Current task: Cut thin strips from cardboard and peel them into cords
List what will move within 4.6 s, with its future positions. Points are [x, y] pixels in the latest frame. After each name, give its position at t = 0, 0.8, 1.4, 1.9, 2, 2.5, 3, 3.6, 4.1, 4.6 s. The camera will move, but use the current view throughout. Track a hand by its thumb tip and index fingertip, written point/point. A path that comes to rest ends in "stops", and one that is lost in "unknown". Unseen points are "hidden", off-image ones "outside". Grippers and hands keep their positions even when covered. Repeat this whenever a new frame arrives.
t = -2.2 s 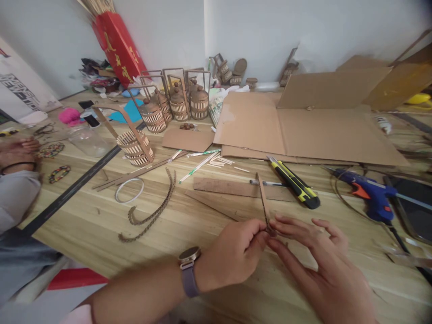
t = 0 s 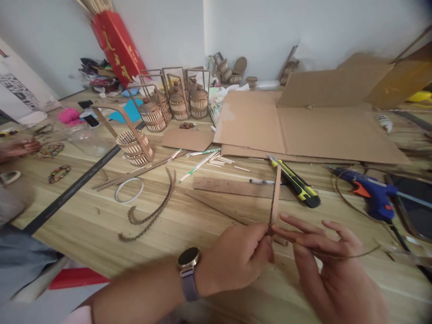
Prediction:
corrugated cardboard strip: [273, 213] [275, 218] [272, 217] [277, 222] [277, 224] [269, 226] [269, 227] [272, 227] [268, 229] [275, 232]
brown paper liner ribbon: [331, 255] [332, 257] [323, 247] [338, 249] [342, 253] [342, 257] [350, 261] [352, 255] [356, 259] [372, 249]
left hand: [269, 239]/[273, 256] [269, 236]/[271, 255] [274, 235]/[274, 246] [271, 238]/[278, 257] [275, 241]/[279, 257] [272, 235]/[275, 254] [276, 239]/[275, 251] [272, 235]/[279, 257] [274, 235]/[274, 253] [279, 244]/[279, 256]
right hand: [294, 242]/[281, 242] [291, 244]/[283, 243] [278, 240]/[278, 236] [298, 238]/[289, 234] [296, 239]/[289, 237] [283, 242]/[278, 238] [286, 245]/[283, 243] [292, 242]/[282, 234] [282, 243]/[274, 237] [295, 241]/[287, 236]

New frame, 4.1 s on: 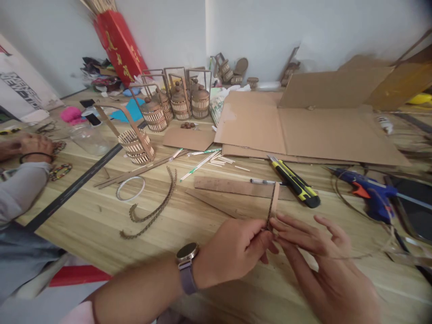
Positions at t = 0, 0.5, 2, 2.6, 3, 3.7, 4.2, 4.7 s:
corrugated cardboard strip: [268, 228] [275, 231] [272, 240] [243, 287] [243, 289] [247, 288] [248, 285] [255, 287]
brown paper liner ribbon: [354, 257] [370, 248] [385, 253] [357, 245] [385, 241] [351, 229] [362, 236] [361, 231]
left hand: [274, 233]/[273, 251] [279, 243]/[278, 255] [274, 242]/[278, 259] [276, 234]/[278, 252] [274, 242]/[278, 265] [272, 235]/[277, 248] [277, 236]/[281, 250] [284, 240]/[285, 249]
right hand: [282, 241]/[274, 236] [295, 239]/[287, 234] [298, 242]/[288, 238] [283, 240]/[280, 243] [296, 241]/[284, 234] [279, 242]/[274, 238] [285, 242]/[278, 236] [283, 242]/[277, 234]

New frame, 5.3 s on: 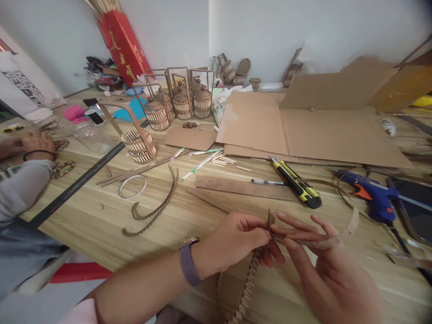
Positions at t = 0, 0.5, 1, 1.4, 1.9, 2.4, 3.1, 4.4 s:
corrugated cardboard strip: [248, 288] [238, 290] [237, 292] [245, 298] [239, 301] [245, 306] [233, 309] [216, 304]
brown paper liner ribbon: [352, 225] [348, 223] [353, 223] [343, 219] [346, 219] [342, 216] [358, 221] [365, 209]
left hand: [280, 242]/[284, 252] [273, 241]/[282, 251] [279, 240]/[283, 249] [275, 237]/[290, 246] [269, 237]/[287, 246] [270, 235]/[282, 243] [272, 230]/[283, 241] [291, 240]/[283, 261]
right hand: [283, 242]/[280, 241] [286, 242]/[280, 237] [286, 241]/[280, 236] [281, 241]/[275, 236] [282, 241]/[276, 233] [276, 241]/[269, 236] [278, 240]/[273, 234] [314, 215]/[303, 214]

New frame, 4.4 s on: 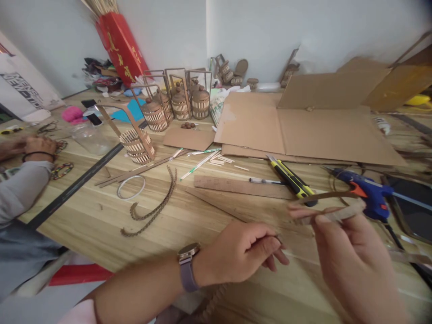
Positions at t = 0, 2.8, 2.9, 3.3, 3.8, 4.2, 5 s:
corrugated cardboard strip: [213, 301] [156, 182] stops
thin straight cardboard strip: [217, 207] [261, 216] [263, 209] [261, 202] [260, 187] [263, 180] [252, 179]
left hand: [286, 237]/[280, 258] [278, 208]/[261, 204] [282, 204]/[263, 200] [273, 200]/[261, 202] [278, 215]/[272, 218] [284, 225]/[277, 222] [278, 216]/[265, 215]

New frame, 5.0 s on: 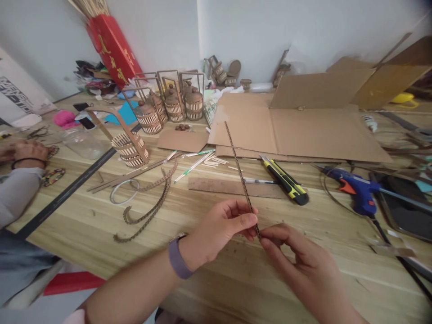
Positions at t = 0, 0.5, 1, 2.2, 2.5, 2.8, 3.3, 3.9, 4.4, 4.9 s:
thin straight cardboard strip: [242, 180] [239, 186] [236, 188] [280, 202] [279, 200] [279, 200] [278, 199] [254, 197] [252, 196] [251, 199]
left hand: [267, 217]/[256, 215] [268, 217]/[253, 218] [267, 216]/[250, 217] [260, 243]/[257, 250] [256, 241]/[256, 248] [255, 241]/[255, 248] [258, 240]/[257, 245] [258, 247]/[253, 251] [258, 248]/[252, 252] [260, 253]/[253, 254]
right hand: [264, 236]/[259, 241] [269, 238]/[262, 241] [269, 237]/[265, 240] [270, 235]/[267, 246] [268, 234]/[264, 243] [267, 235]/[262, 244] [269, 236]/[267, 243] [273, 243]/[268, 245] stops

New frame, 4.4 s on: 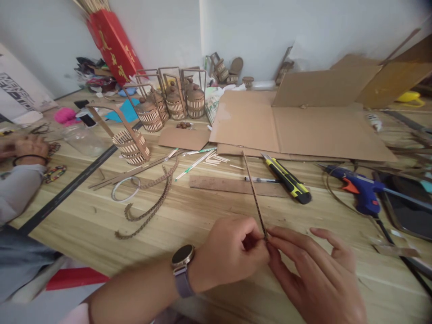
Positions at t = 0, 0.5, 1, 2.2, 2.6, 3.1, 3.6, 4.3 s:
thin straight cardboard strip: [254, 194] [253, 197] [248, 196] [257, 196] [265, 190] [303, 174] [276, 165] [274, 176]
left hand: [260, 246]/[253, 250] [262, 251]/[255, 252] [261, 250]/[254, 251] [262, 243]/[260, 248] [265, 247]/[262, 247] [269, 226]/[267, 237] [261, 228]/[255, 236] [263, 232]/[257, 246]
right hand: [274, 240]/[268, 243] [276, 240]/[268, 243] [276, 239]/[270, 246] [275, 239]/[272, 246] [267, 227]/[265, 219] [271, 217]/[268, 211] [267, 217]/[271, 221] [274, 231]/[269, 234]

